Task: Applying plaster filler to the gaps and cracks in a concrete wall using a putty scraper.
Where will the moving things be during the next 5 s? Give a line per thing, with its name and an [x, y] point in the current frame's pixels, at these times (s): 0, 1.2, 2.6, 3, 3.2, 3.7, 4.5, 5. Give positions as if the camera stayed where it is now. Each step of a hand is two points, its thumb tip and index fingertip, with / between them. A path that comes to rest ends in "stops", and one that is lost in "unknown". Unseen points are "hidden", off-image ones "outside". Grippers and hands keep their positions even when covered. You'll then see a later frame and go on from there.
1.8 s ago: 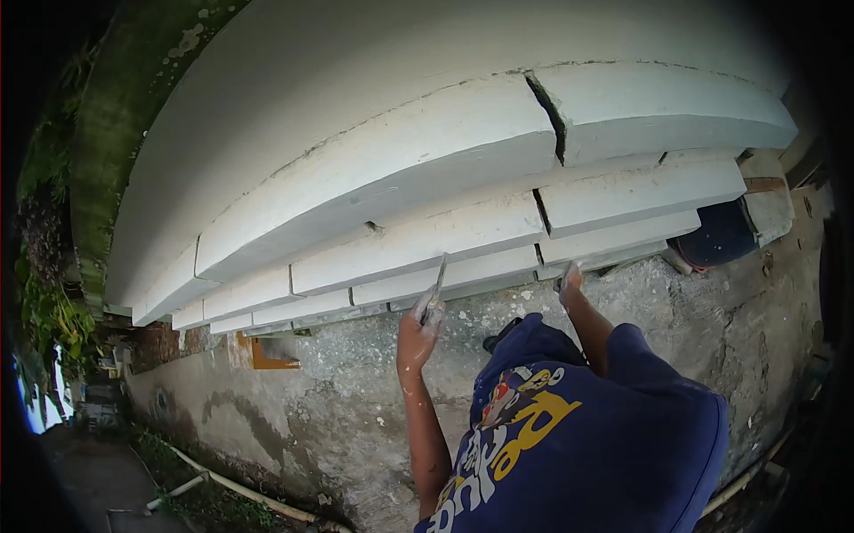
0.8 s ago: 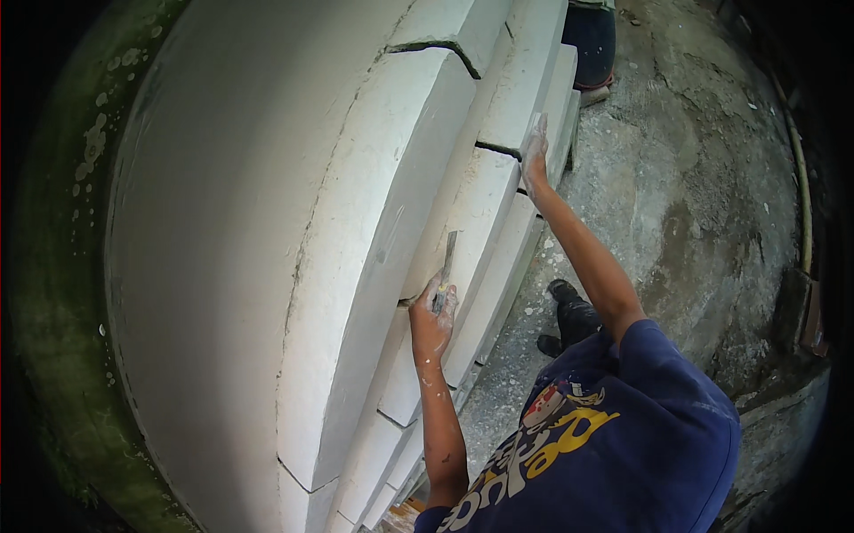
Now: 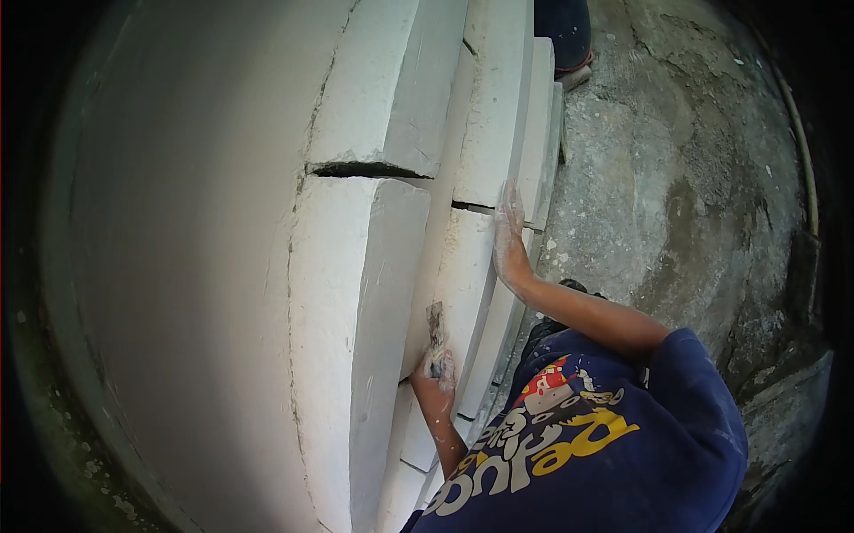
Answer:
metal putty scraper: [436, 340] [427, 325] [431, 318] [420, 329] [424, 326] [427, 324] [457, 283] [458, 283]
left hand: [444, 348]/[441, 337] [441, 334]/[437, 327] [444, 333]/[439, 325] [439, 335]/[435, 331] [440, 335]/[438, 331] [439, 337]/[434, 333] [463, 305]/[446, 286] [464, 306]/[448, 286]
right hand: [507, 188]/[514, 162] [522, 175]/[513, 181] [522, 64]/[529, 42] [519, 106]/[528, 88] [530, 72]/[535, 60] [511, 116]/[531, 99] [520, 101]/[534, 101] [524, 99]/[532, 83]

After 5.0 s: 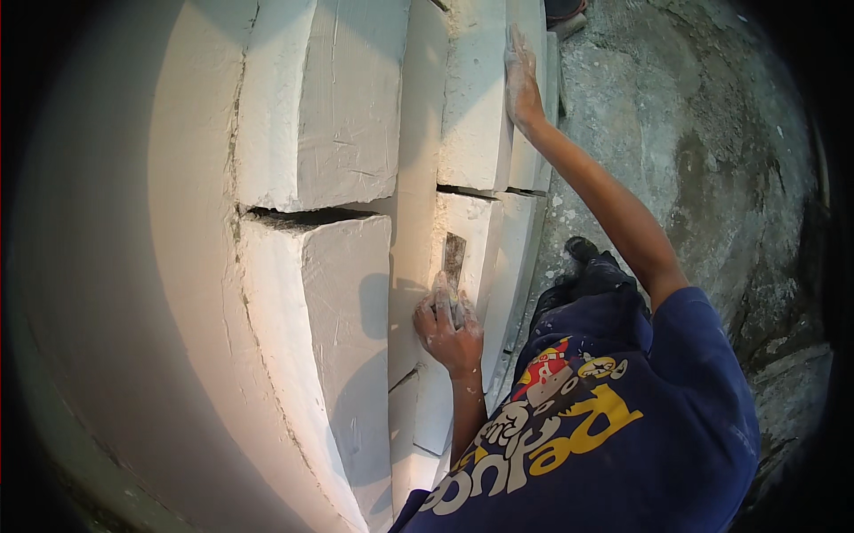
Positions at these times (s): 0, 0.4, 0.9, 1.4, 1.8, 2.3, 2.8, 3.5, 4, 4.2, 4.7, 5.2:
metal putty scraper: [452, 273] [450, 275] [453, 276] [449, 273] [450, 275] [452, 269] [453, 272] [450, 270] [450, 270] [462, 315] [499, 245] [530, 193]
folded white sandpaper: hidden hidden hidden [520, 136] [508, 146] [516, 136] [497, 196] [537, 219] [583, 236] [589, 238] [568, 244] [595, 175]
left hand: [461, 297]/[441, 278] [460, 300]/[439, 281] [460, 299]/[441, 281] [457, 297]/[437, 280] [457, 297]/[440, 280] [458, 295]/[442, 275] [459, 296]/[441, 275] [458, 294]/[439, 277] [458, 292]/[441, 280] [463, 304]/[449, 296] [522, 239]/[538, 236] [535, 189]/[546, 176]
right hand: [505, 61]/[514, 40] [498, 175]/[506, 139] [494, 171]/[505, 141] [523, 114]/[502, 116] [509, 127]/[516, 105] [514, 113]/[517, 100] [492, 181]/[516, 149] [539, 205]/[528, 187] [575, 242]/[572, 209] [578, 256]/[577, 229] [568, 282]/[545, 237] [599, 198]/[574, 190]

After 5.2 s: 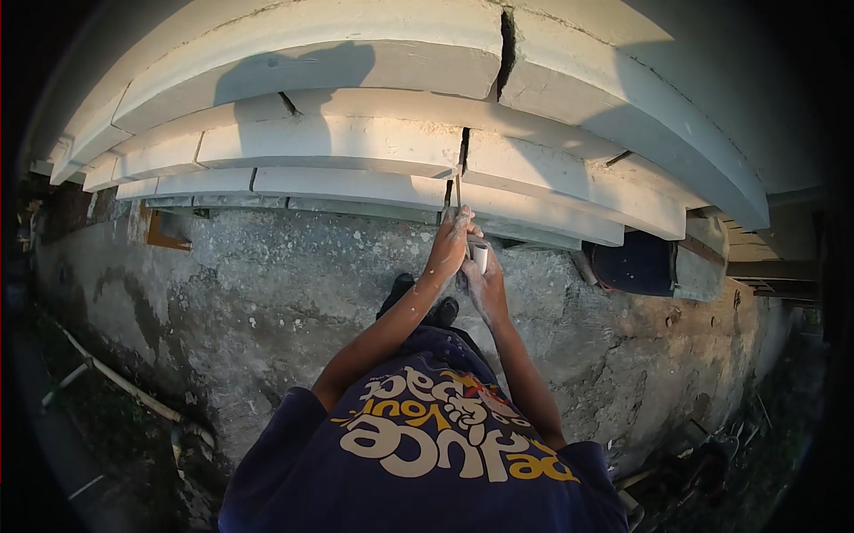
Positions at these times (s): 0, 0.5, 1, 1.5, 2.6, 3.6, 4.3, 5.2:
metal putty scraper: [459, 204] [460, 193] [467, 203] [467, 212] [477, 196] [473, 190] [466, 192] [475, 186]
folded white sandpaper: [479, 257] [476, 249] [484, 250] [499, 254] [516, 243] [503, 243] [484, 245] [487, 247]
left hand: [465, 208]/[472, 218] [462, 194]/[471, 211] [475, 205]/[480, 224] [471, 209]/[483, 228] [479, 194]/[488, 212] [473, 191]/[487, 211] [477, 189]/[482, 210] [471, 183]/[485, 209]
right hand: [463, 260]/[464, 241] [458, 248]/[465, 228] [469, 253]/[477, 234] [484, 260]/[484, 239] [497, 247]/[496, 231] [484, 245]/[486, 235] [470, 247]/[473, 237] [464, 241]/[471, 230]

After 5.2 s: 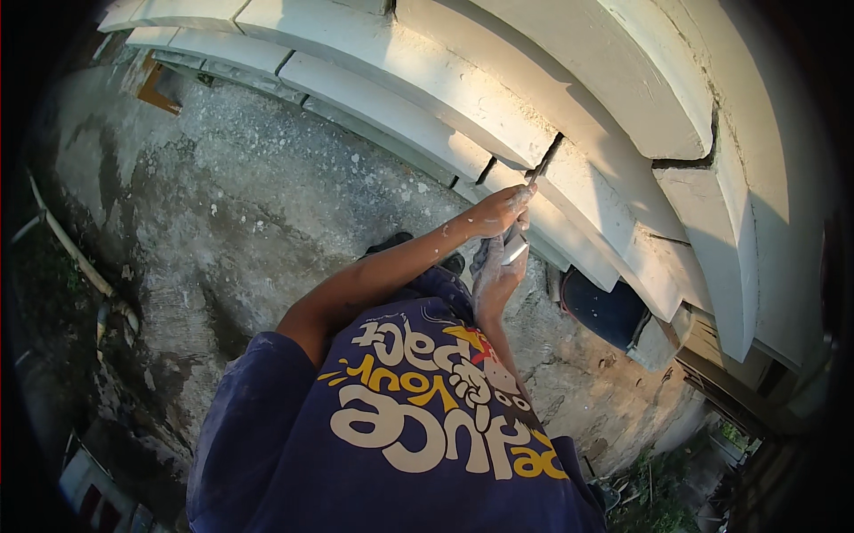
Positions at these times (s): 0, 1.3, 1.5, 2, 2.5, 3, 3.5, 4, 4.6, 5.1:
folded white sandpaper: [514, 249] [510, 252] [512, 240] [519, 239] [518, 238] [515, 243] [511, 254] [518, 235] [516, 251] [524, 230]
right hand: [495, 233]/[504, 224] [492, 235]/[501, 224] [496, 231]/[507, 218] [505, 230]/[516, 218] [502, 230]/[510, 218] [498, 233]/[507, 222] [498, 238]/[504, 227] [505, 225]/[513, 210] [508, 234]/[507, 224] [513, 218]/[514, 204]

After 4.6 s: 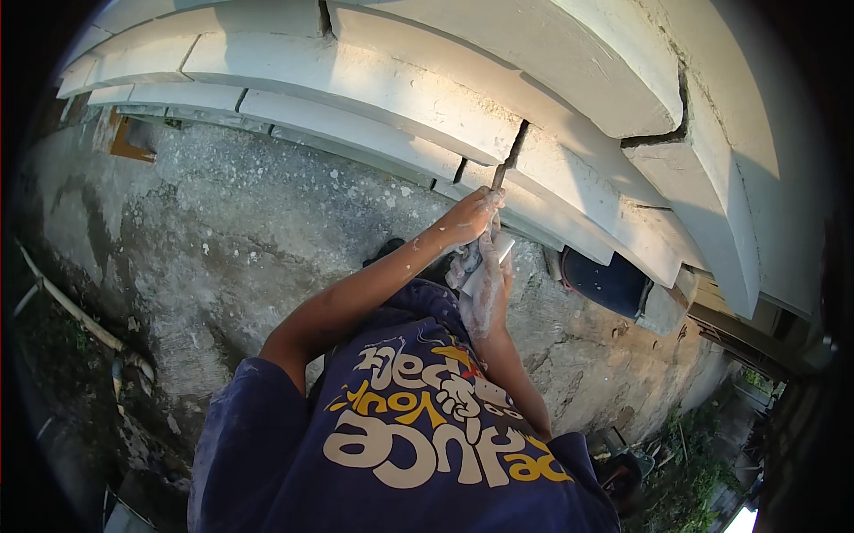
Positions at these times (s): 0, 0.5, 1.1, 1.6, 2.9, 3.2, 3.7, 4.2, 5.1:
metal putty scraper: [496, 183] [503, 167] [500, 185] [501, 182] [502, 194] [506, 188] [511, 171] [517, 150] [507, 165]
folded white sandpaper: [499, 249] [504, 227] [509, 233] [503, 231] [500, 256] [495, 259] [491, 248] [497, 227] [502, 230]
left hand: [505, 188]/[503, 203] [507, 169]/[507, 196] [510, 210]/[502, 205] [505, 201]/[506, 198] [505, 219]/[500, 212] [506, 223]/[497, 207] [499, 212]/[495, 202] [500, 194]/[498, 185] [509, 189]/[511, 186]
right hand: [489, 234]/[487, 223] [490, 217]/[490, 201] [499, 216]/[494, 209] [493, 218]/[491, 207] [491, 243]/[488, 227] [498, 234]/[486, 228] [506, 218]/[495, 206] [512, 198]/[502, 186] [498, 207]/[494, 194]

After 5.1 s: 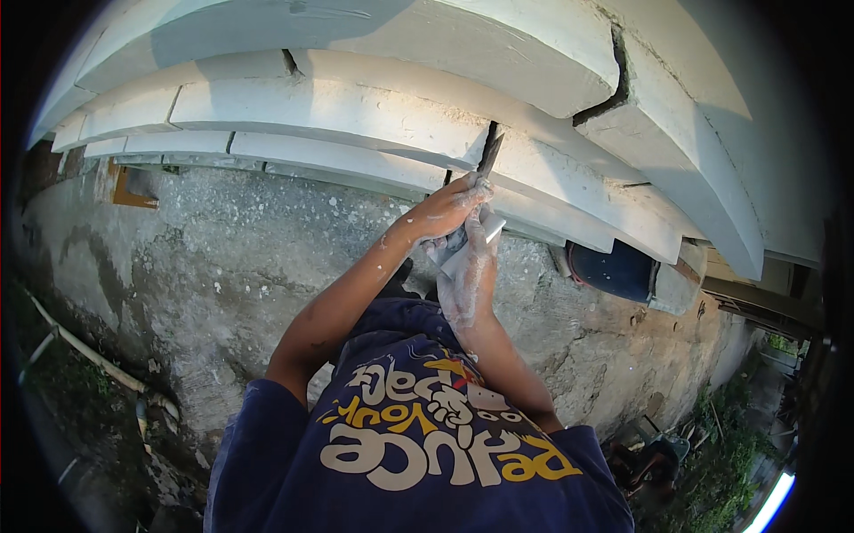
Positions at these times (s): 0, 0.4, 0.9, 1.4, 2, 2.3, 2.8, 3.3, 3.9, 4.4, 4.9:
metal putty scraper: [484, 169] [484, 167] [482, 160] [481, 176] [484, 175] [485, 184] [489, 198] [491, 188] [514, 198] [445, 217] [446, 242]
folded white sandpaper: [484, 232] [482, 230] [483, 214] [483, 235] [476, 245] [472, 252] [467, 277] [468, 276] [491, 279] [532, 163] [503, 152]
left hand: [489, 192]/[493, 189] [487, 190]/[491, 193] [485, 186]/[489, 189] [487, 197]/[488, 201] [491, 213]/[483, 213] [491, 222]/[478, 215] [492, 229]/[466, 214] [494, 226]/[467, 211] [511, 228]/[493, 205] [452, 241]/[456, 237] [460, 256]/[462, 256]
right hand: [476, 211]/[472, 199] [470, 212]/[471, 200] [470, 203]/[470, 193] [474, 216]/[471, 207] [480, 228]/[471, 221] [481, 232]/[470, 226] [487, 243]/[470, 236] [486, 236]/[471, 231] [504, 249]/[487, 243] [527, 173]/[534, 142] [520, 171]/[493, 150]

